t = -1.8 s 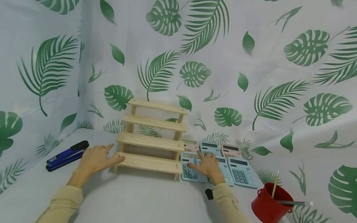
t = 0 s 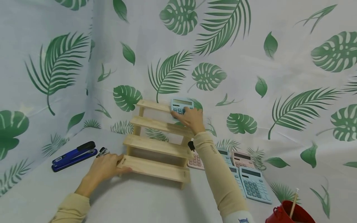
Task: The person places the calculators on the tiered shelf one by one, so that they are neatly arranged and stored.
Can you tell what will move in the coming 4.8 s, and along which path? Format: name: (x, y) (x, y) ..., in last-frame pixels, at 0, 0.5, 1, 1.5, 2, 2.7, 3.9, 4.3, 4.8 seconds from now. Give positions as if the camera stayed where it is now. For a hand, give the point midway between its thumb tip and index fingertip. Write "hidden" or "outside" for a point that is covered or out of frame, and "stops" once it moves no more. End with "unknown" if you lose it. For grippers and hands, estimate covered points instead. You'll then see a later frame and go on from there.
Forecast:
light blue calculator: (182, 108) (160, 104) stops
light blue calculator: (235, 182) (235, 182) (235, 182) (235, 182) (235, 182) (224, 178) (208, 121) (191, 109) (186, 108)
right hand: (184, 110) (165, 108) (177, 114) (208, 147) (227, 172) (223, 175) (210, 122) (194, 111) (188, 108)

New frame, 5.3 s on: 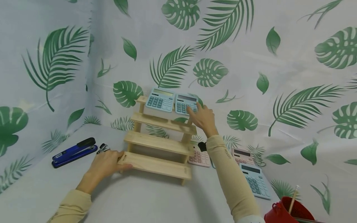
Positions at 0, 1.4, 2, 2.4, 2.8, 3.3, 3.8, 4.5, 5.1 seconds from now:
light blue calculator: (255, 181) (253, 179) (236, 159) (209, 141) (193, 133) (180, 128) (171, 125) (153, 119) (151, 119)
right hand: (198, 106) (253, 172) (236, 153) (213, 138) (196, 131) (183, 125) (173, 124) (158, 124) (157, 122)

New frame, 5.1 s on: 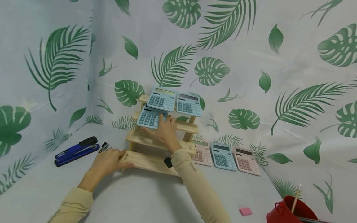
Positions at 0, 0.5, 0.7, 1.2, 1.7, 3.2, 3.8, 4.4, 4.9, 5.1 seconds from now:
pink calculator: (201, 153) (201, 153) (201, 153) (200, 152) (199, 154) (185, 130) (180, 123) stops
right hand: (159, 121) (201, 137) (213, 145) (200, 151) (199, 154) (190, 134) (181, 121) (195, 127) (222, 149) (224, 154)

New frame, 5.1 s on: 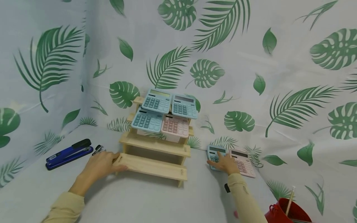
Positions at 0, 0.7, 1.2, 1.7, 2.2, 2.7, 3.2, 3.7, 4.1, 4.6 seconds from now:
light blue calculator: (218, 157) (216, 160) (212, 161) (197, 159) (171, 150) (155, 143) (142, 140) stops
right hand: (220, 156) (217, 160) (215, 162) (202, 164) (176, 156) (158, 146) (146, 143) (166, 153) (209, 155) (243, 164)

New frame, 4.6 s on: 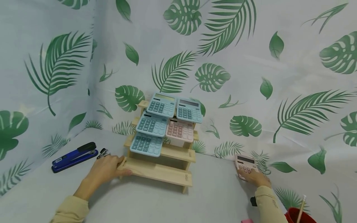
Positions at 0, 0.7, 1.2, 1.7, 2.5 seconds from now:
pink calculator: (247, 168) (244, 168) (230, 159) (198, 165) (179, 155)
right hand: (250, 170) (247, 171) (233, 163) (205, 171) (182, 160)

